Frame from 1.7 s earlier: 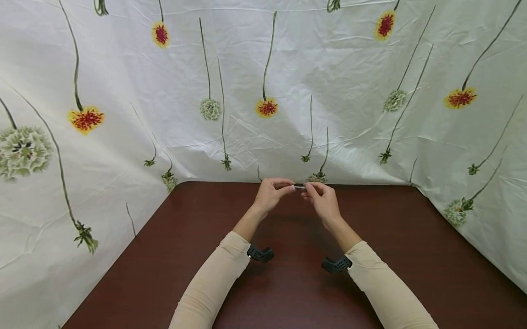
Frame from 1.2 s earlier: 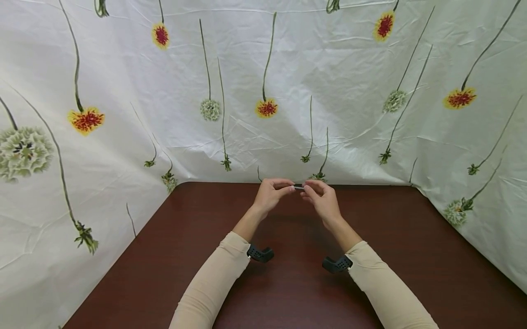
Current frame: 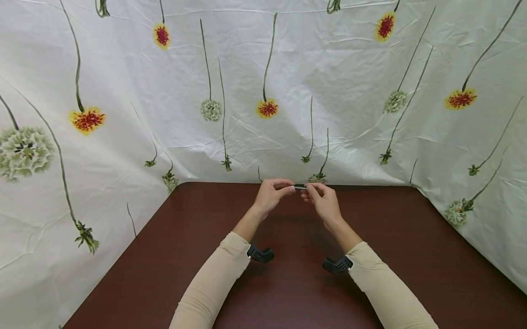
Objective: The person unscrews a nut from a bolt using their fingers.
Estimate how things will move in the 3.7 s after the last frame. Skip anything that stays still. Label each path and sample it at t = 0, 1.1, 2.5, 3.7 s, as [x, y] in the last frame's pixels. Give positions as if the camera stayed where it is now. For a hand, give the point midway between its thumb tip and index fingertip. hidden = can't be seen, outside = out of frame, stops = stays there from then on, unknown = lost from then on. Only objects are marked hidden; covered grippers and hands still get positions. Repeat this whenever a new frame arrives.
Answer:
dark metal bolt: [298, 187] [298, 188] [287, 204] [284, 214]
small metal nut: [307, 187] [308, 188] [315, 207] [317, 217]
left hand: [284, 187] [283, 187] [273, 205] [269, 214]
right hand: [295, 185] [294, 187] [304, 207] [306, 216]

